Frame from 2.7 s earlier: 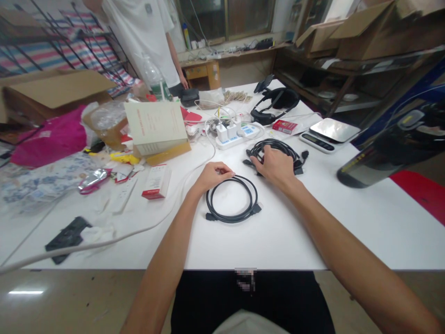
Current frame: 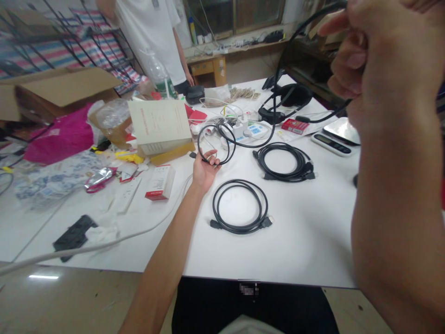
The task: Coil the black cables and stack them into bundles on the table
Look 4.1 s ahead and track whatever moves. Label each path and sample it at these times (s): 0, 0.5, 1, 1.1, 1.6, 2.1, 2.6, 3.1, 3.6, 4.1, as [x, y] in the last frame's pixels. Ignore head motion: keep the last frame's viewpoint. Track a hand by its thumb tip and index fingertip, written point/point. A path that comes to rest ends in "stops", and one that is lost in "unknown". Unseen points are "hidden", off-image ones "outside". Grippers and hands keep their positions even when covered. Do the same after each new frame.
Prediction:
black cable: [254, 130] [215, 148] [229, 155] [229, 154] [240, 154] [242, 158] [240, 162] [235, 156] [239, 165] [240, 169]
right hand: [305, 31]/[273, 83] [214, 154]/[216, 154] [247, 175]/[252, 176] [245, 172]/[252, 172] [254, 162]/[261, 145] [262, 158]/[258, 143] [258, 160]/[252, 147] [260, 159]/[252, 141] [249, 158]/[253, 150] [253, 156]/[251, 161]

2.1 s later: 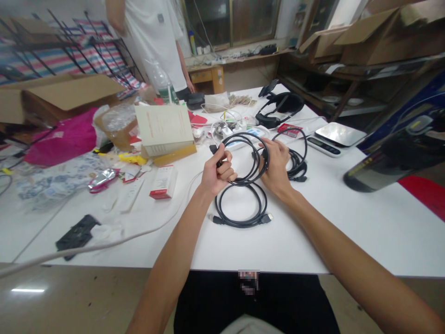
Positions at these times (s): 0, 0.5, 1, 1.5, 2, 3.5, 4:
black cable: [243, 158] [240, 161] [236, 156] [240, 164] [241, 168] [238, 187] [239, 197]
left hand: [222, 143]/[228, 160] [229, 145]/[234, 148] [220, 145]/[225, 145] [232, 146]/[240, 150] [234, 145]/[243, 157] [233, 179]/[226, 167] [229, 186]/[238, 177]
right hand: [261, 157]/[257, 144] [257, 160]/[251, 148] [259, 158]/[251, 142] [249, 157]/[253, 151] [253, 155]/[251, 161] [242, 171]/[241, 173] [241, 183]/[240, 186]

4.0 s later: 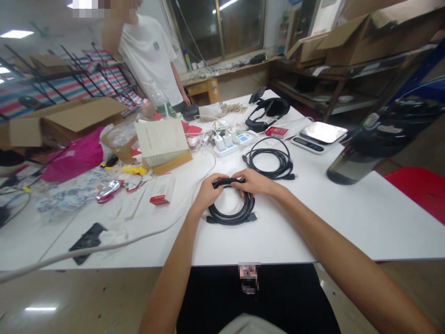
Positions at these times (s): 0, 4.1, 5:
black cable: [231, 198] [234, 207] [234, 207]
black cable: [269, 158] [248, 95] [232, 135]
left hand: [221, 188]/[229, 179] [221, 164]/[220, 158] [200, 164]/[194, 163]
right hand: [231, 185]/[231, 188] [247, 59]/[251, 86] [243, 61]/[249, 96]

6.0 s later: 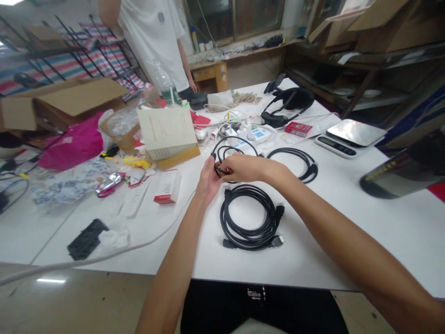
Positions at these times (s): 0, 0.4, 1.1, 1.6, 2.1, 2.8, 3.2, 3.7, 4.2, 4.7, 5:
black cable: [235, 156] [235, 156] [241, 153] [243, 151] [242, 167] [248, 171] [247, 171] [236, 162] [226, 171] [241, 196] [244, 196]
left hand: [212, 155]/[221, 156] [215, 157]/[217, 154] [213, 159]/[218, 154] [218, 158]/[227, 156] [227, 167]/[223, 160] [212, 160]/[232, 163] [231, 169]/[233, 169] [211, 157]/[216, 162] [191, 156]/[204, 181] [218, 160]/[227, 185] [230, 168]/[239, 179]
right hand: [225, 178]/[228, 179] [227, 181]/[228, 162] [235, 142]/[239, 146] [231, 139]/[241, 145] [225, 159]/[239, 164] [231, 161]/[249, 166] [232, 163]/[245, 164] [227, 151]/[246, 156] [204, 167]/[217, 180] [240, 219]/[253, 218] [248, 215]/[267, 217]

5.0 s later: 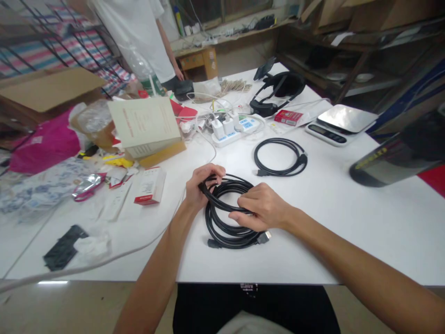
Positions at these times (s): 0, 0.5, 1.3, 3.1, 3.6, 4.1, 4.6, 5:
black cable: [230, 193] [230, 199] [233, 204] [236, 212] stops
black cable: [280, 157] [280, 157] [280, 157] [286, 157] [288, 158] [287, 154] [287, 147] [250, 161]
left hand: [210, 164]/[222, 176] [227, 188]/[233, 167] [229, 191]/[234, 173] unknown
right hand: [229, 215]/[251, 215] [229, 228]/[252, 223] [233, 187]/[245, 190] [251, 169]/[264, 165] [252, 172]/[267, 165] [257, 163]/[266, 159] [260, 152]/[268, 150] [242, 172]/[246, 167]

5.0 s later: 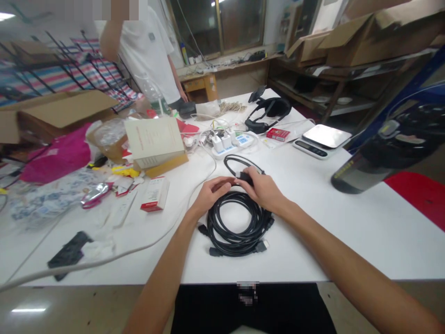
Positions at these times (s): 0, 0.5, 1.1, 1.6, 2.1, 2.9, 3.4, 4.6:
black cable: [244, 170] [238, 174] [232, 174] [229, 176] [230, 177] [243, 177] [236, 171] [222, 168]
left hand: [232, 185]/[235, 182] [229, 188]/[229, 175] [220, 178]/[221, 175] [221, 182]/[223, 174] [223, 181]/[222, 179] [235, 196]/[234, 188] [222, 178]/[224, 175] [207, 171]/[210, 170]
right hand: [238, 181]/[242, 176] [232, 191]/[233, 187] [235, 186]/[236, 183] [233, 189]/[227, 178] [232, 190]/[235, 186] [240, 189]/[237, 184] [240, 178]/[241, 176] [213, 154]/[214, 154]

